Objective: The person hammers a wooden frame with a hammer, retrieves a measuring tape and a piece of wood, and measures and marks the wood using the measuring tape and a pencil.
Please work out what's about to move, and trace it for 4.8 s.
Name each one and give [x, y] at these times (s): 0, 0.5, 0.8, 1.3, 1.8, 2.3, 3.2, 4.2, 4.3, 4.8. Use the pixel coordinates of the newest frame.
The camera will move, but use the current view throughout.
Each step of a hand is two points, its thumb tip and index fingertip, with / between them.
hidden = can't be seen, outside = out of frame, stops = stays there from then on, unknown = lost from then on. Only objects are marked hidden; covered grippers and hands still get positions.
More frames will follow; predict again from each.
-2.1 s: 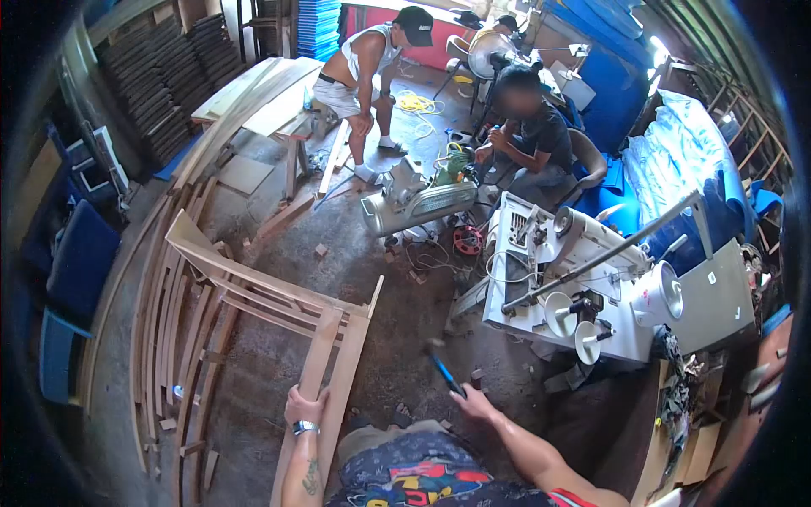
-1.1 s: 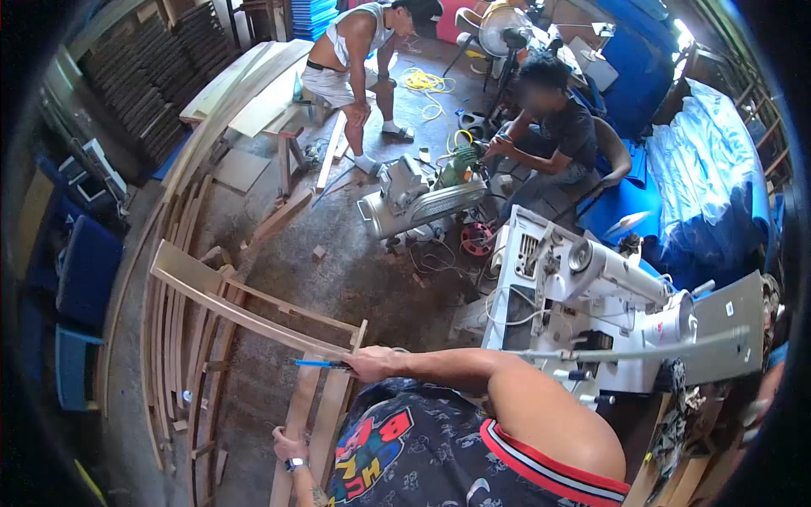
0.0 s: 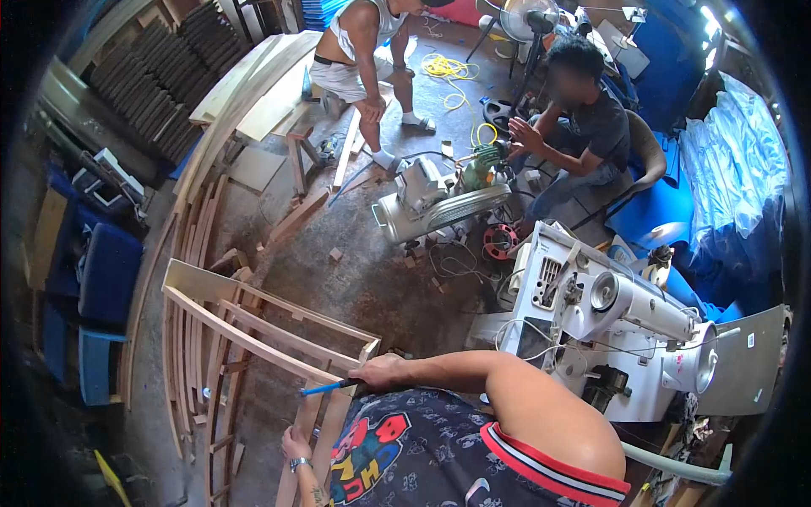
claw hammer with blue and black handle: [327, 388] [293, 393] [292, 390] [292, 389] [295, 409] [280, 438] [278, 480] outside outside outside
left hand: [301, 427]/[291, 429] [257, 412]/[257, 407] [255, 398]/[253, 396] [257, 394]/[248, 393] [248, 418]/[251, 410] [259, 447]/[264, 442] outside outside outside outside
right hand: [364, 389]/[359, 379] [316, 401]/[331, 407] [314, 396]/[324, 405] [312, 393]/[317, 408] [312, 410]/[318, 424] [302, 450]/[311, 445] [292, 484]/[295, 477] outside outside outside

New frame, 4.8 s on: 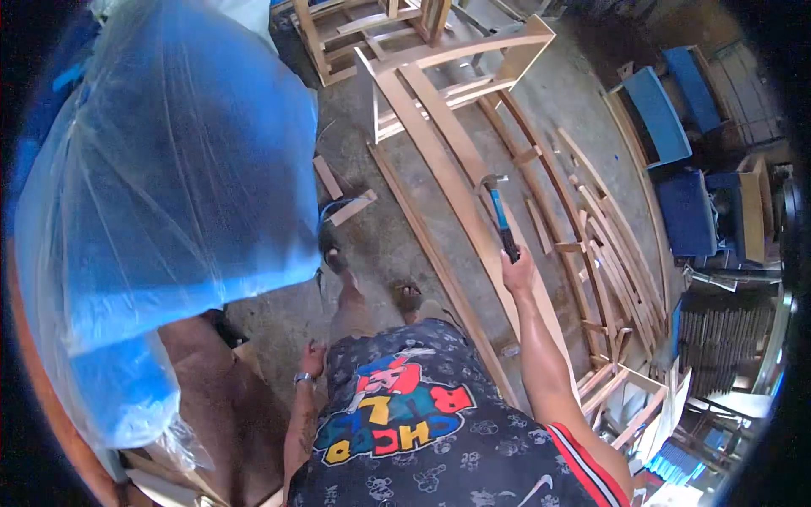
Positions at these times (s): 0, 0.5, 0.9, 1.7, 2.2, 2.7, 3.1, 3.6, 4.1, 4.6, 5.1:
claw hammer with blue and black handle: [501, 217] [461, 111] hidden hidden [423, 27] outside outside outside outside outside outside
short flat piece of wood: [327, 177] [327, 177] [327, 177] [323, 175] [258, 100] [278, 22] outside outside outside outside [561, 8]
left hand: [324, 346]/[313, 339] [273, 199]/[268, 200] [318, 179]/[310, 184] [318, 160]/[310, 163] [263, 68]/[255, 74] outside/[271, 4] outside outside outside outside outside
right hand: [504, 251]/[515, 244] [452, 139]/[471, 139] [432, 119]/[444, 108] [398, 105]/[407, 102] [408, 36]/[421, 39] [387, 3]/[398, 5] outside/[407, 3] outside outside outside outside

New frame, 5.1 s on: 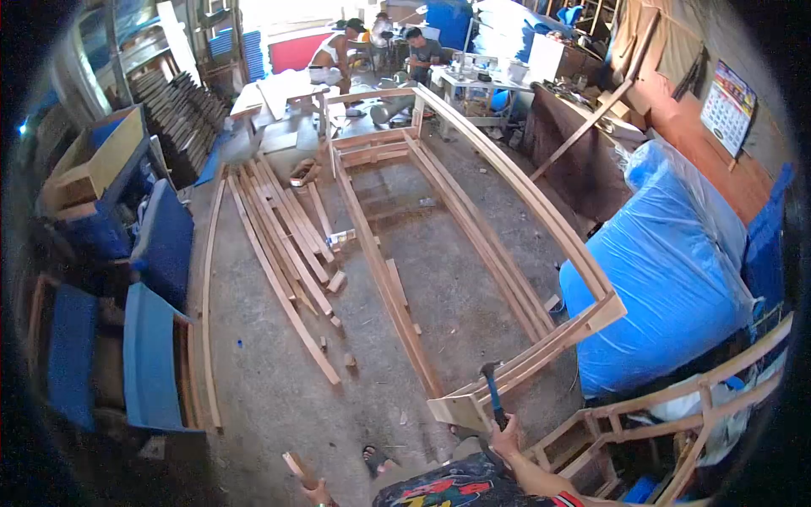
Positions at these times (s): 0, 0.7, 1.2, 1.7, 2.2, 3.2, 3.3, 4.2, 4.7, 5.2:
short flat piece of wood: [303, 473] [274, 415] [281, 352] [228, 345] [180, 328] [205, 147] [210, 138] [265, 80] [295, 57] [291, 60]
left hand: [318, 484]/[298, 487] [289, 418]/[271, 411] [292, 364]/[275, 357] [232, 358]/[226, 354] [185, 328]/[183, 334] [207, 150]/[205, 150] [210, 142]/[210, 142] [266, 82]/[265, 81] [294, 58]/[293, 58] [290, 60]/[289, 61]
right hand: [492, 421]/[505, 414] [463, 419]/[481, 419] [475, 405]/[494, 414] [360, 311]/[379, 312] [292, 277]/[303, 282] [222, 38]/[223, 41] [229, 32]/[228, 36] [299, 38]/[300, 39] [324, 58]/[327, 61] [324, 57]/[325, 60]

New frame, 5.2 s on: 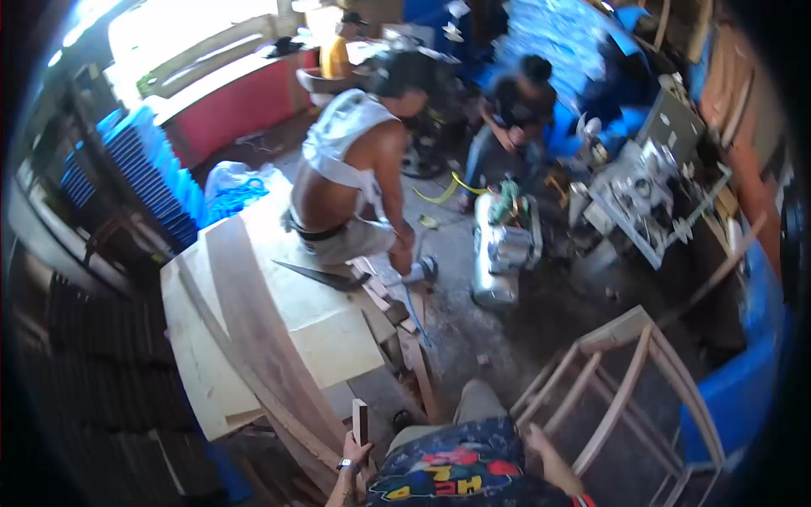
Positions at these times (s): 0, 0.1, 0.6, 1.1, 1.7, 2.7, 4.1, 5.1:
short flat piece of wood: [360, 427] [361, 424] [456, 340] [531, 305] [457, 338] [534, 404] [493, 488] [495, 487]
left hand: [371, 444]/[356, 432] [373, 441]/[358, 429] [466, 357]/[453, 349] [536, 322]/[524, 311] [460, 356]/[448, 346] [538, 376]/[507, 405] [501, 490]/[492, 479] [494, 504]/[488, 495]
right hand: [519, 430]/[521, 429] [521, 412]/[525, 413] [631, 361]/[639, 363] [636, 375]/[639, 386] [621, 400]/[626, 407] [555, 467]/[568, 476] [593, 471]/[604, 464] [589, 470]/[603, 464]

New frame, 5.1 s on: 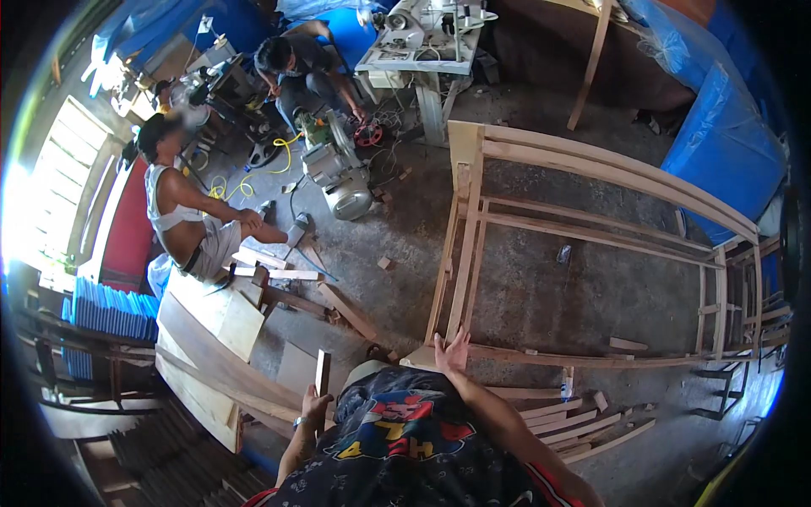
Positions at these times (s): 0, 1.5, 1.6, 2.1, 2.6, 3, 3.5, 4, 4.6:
short flat piece of wood: [322, 379] [308, 372] [312, 371] [317, 367] [346, 384] [343, 389] [334, 391] [318, 388] [336, 378]
left hand: [329, 398]/[321, 389] [311, 391]/[306, 384] [313, 389]/[308, 382] [319, 387]/[313, 379] [350, 405]/[343, 397] [350, 408]/[342, 400] [341, 407]/[336, 404] [324, 402]/[319, 399] [340, 396]/[333, 390]
right hand: [438, 335]/[463, 321] [427, 331]/[448, 322] [426, 331]/[447, 322] [428, 332]/[449, 322] [428, 329]/[453, 318] [420, 333]/[447, 322] [403, 333]/[419, 327] [406, 332]/[421, 330] [427, 330]/[440, 324]

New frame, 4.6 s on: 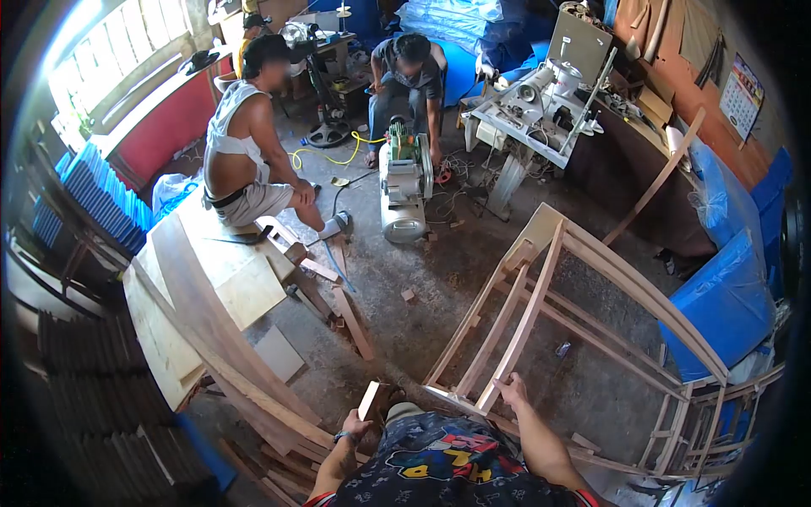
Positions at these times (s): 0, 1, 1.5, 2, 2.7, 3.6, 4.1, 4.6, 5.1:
short flat piece of wood: [370, 402] [384, 413] [379, 411] [361, 399] [367, 405] [364, 402] [365, 404] [370, 404] [372, 406]
left hand: [371, 422]/[360, 413] [383, 435]/[372, 425] [385, 431]/[371, 423] [364, 419]/[353, 412] [371, 425]/[359, 417] [366, 422]/[357, 415] [369, 424]/[356, 415] [372, 424]/[361, 417] [375, 427]/[363, 418]

